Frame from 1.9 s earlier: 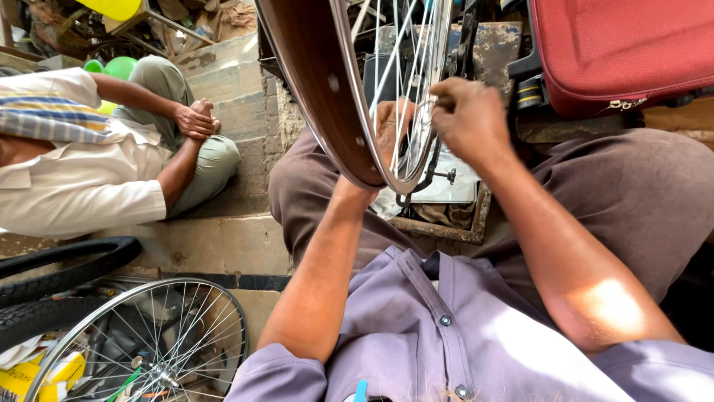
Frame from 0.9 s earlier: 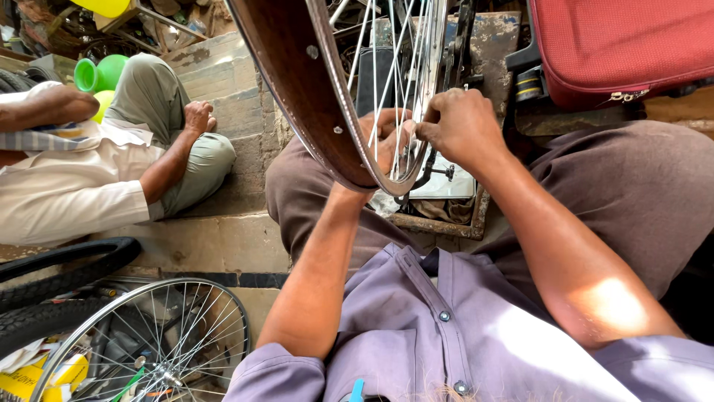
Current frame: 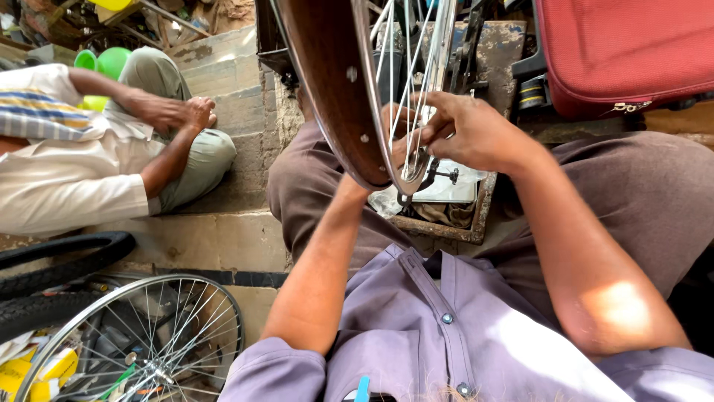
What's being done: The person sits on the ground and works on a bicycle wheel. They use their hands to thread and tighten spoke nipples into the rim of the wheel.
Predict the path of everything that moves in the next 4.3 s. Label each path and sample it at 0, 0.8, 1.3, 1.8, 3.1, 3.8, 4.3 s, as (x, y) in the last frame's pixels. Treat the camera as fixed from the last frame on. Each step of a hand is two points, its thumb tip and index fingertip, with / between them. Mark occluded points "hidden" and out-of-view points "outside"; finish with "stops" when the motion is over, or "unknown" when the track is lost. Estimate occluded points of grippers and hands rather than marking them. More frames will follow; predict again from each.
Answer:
small round metal spoke key: (423, 136) (417, 141) (419, 144) (420, 138) (433, 99) (421, 137) (428, 130)
left hand: (428, 129)/(412, 118) (411, 104)/(425, 125) (417, 110)/(414, 110) (416, 111)/(411, 113) (394, 103)/(393, 97) (409, 101)/(405, 127) (413, 103)/(414, 113)
right hand: (431, 147)/(418, 104) (418, 137)/(423, 128) (425, 136)/(414, 127) (427, 131)/(422, 120) (438, 102)/(437, 85) (426, 140)/(420, 121) (433, 122)/(430, 104)

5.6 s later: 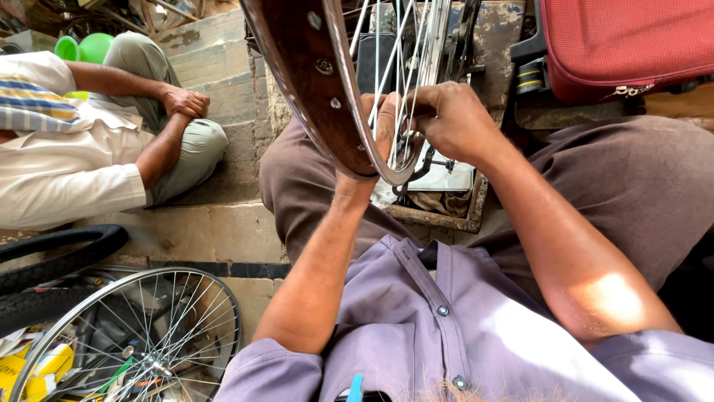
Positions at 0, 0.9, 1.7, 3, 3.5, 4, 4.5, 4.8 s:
bicycle wheel with rusty brown rim: (355, 69) (345, 72) (328, 49) (336, 55) (339, 65) (349, 66) (348, 70) (343, 71)
small round metal spoke key: (408, 132) (406, 128) (426, 88) (408, 132) (405, 127) (404, 129) (400, 124) (396, 131)
left hand: (392, 101)/(395, 110) (399, 102)/(394, 95) (400, 106)/(386, 106) (401, 110)/(395, 107) (382, 101)/(385, 101) (385, 102)/(391, 112) (386, 103)/(386, 103) (386, 102)/(389, 111)
right hand: (415, 120)/(405, 105) (407, 125)/(397, 115) (427, 95)/(429, 74) (410, 126)/(396, 119) (410, 122)/(406, 109) (408, 129)/(403, 114) (410, 125)/(407, 108) (405, 134)/(396, 120)

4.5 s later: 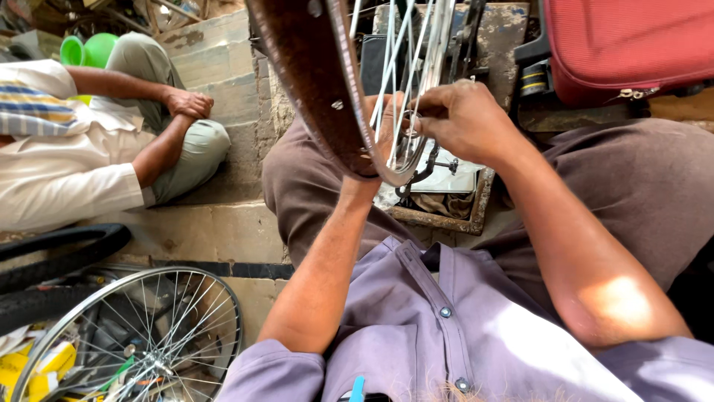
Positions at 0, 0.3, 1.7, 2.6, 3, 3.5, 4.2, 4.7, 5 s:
bicycle wheel with rusty brown rim: (359, 69) (354, 70) (359, 69) (344, 61) (335, 65) (345, 59) (335, 60) (342, 62) (353, 66)
small round metal spoke key: (411, 124) (406, 131) (414, 126) (411, 116) (405, 128) (410, 104) (408, 121) (408, 129) (432, 98)
left hand: (397, 103)/(396, 103) (396, 102)/(399, 111) (408, 96)/(406, 100) (396, 97)/(410, 110) (393, 104)/(388, 102) (395, 88)/(395, 72) (394, 94)/(409, 111) (400, 95)/(398, 104) (405, 102)/(406, 98)
right hand: (420, 125)/(418, 108) (415, 134)/(406, 121) (424, 129)/(423, 107) (405, 129)/(417, 105) (412, 122)/(408, 108) (416, 109)/(418, 95) (407, 135)/(418, 111) (417, 121)/(407, 105) (438, 99)/(440, 82)

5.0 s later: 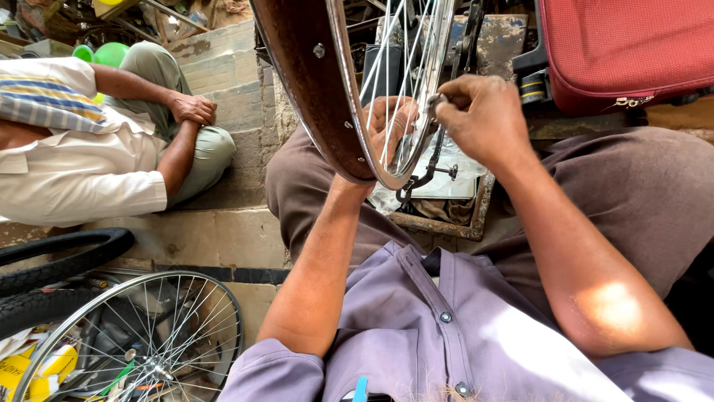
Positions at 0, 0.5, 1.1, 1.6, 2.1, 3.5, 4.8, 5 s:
bicycle wheel with rusty brown rim: (359, 73) (356, 72) (370, 68) (364, 70) (370, 74) (383, 73) (453, 60) (457, 58)
small round metal spoke key: (436, 105) (415, 128) (443, 95) (411, 133) (420, 105) (413, 128) hidden hidden
left hand: (410, 108)/(410, 105) (406, 107)/(415, 112) (406, 106)/(413, 106) (399, 112)/(403, 126) (382, 126)/(385, 116) (395, 136)/(401, 130) (416, 106)/(424, 108) (420, 104)/(428, 113)
right hand: (442, 106)/(444, 90) (417, 134)/(419, 117) (444, 102)/(445, 84) (410, 141)/(410, 122) (424, 116)/(419, 96) (408, 134)/(410, 115) (432, 124)/(433, 118) (429, 127)/(428, 118)

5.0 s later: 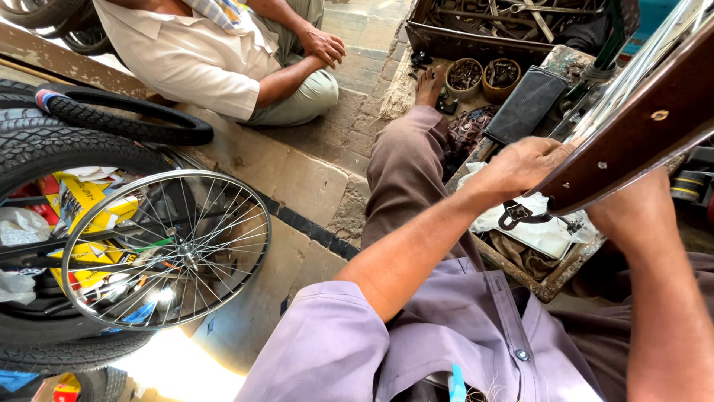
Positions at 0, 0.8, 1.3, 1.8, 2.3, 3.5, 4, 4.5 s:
bicycle wheel with rusty brown rim: (640, 117) (658, 90) (651, 89) (647, 101) (570, 101) (651, 118) (636, 124) (631, 129)
left hand: (576, 143)/(567, 155) (580, 139)/(562, 132) (572, 139)/(571, 156) (571, 149)/(559, 141) (543, 150)/(550, 133) (589, 134)/(569, 136) (607, 131)/(598, 113) (594, 146)/(575, 148)
right hand: (576, 168)/(578, 160) (581, 156)/(587, 156) (575, 166)/(573, 151) (568, 176)/(568, 159) (561, 171)/(557, 151) (593, 170)/(590, 173) (613, 145)/(614, 139) (567, 176)/(568, 166)

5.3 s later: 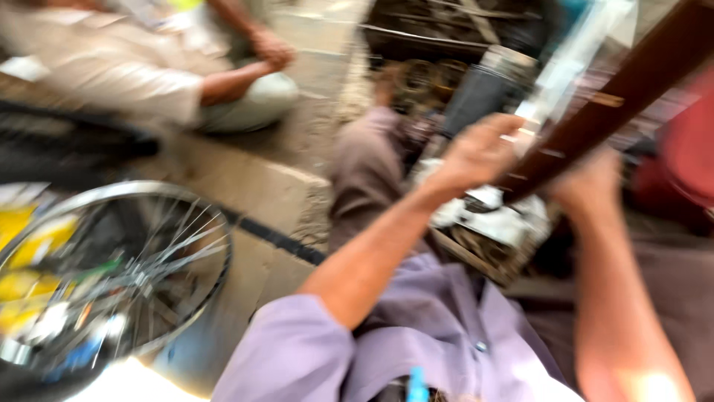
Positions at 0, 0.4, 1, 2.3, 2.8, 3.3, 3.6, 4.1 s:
bicycle wheel with rusty brown rim: (597, 84) (530, 85) (513, 89) (581, 104) (574, 95) (621, 63) (596, 84) (591, 90)
left hand: (518, 147)/(526, 124) (500, 131)/(510, 125) (481, 128)/(491, 114) (531, 131)/(509, 126) (534, 116)/(531, 96) (521, 129)/(506, 137) (523, 131)/(513, 127) (528, 123)/(527, 123)
right hand: (536, 147)/(550, 137) (525, 131)/(523, 122) (517, 147)/(509, 124) (517, 163)/(521, 152) (552, 123)/(561, 123) (518, 164)/(518, 147) (524, 141)/(527, 141) (521, 149)/(520, 139)

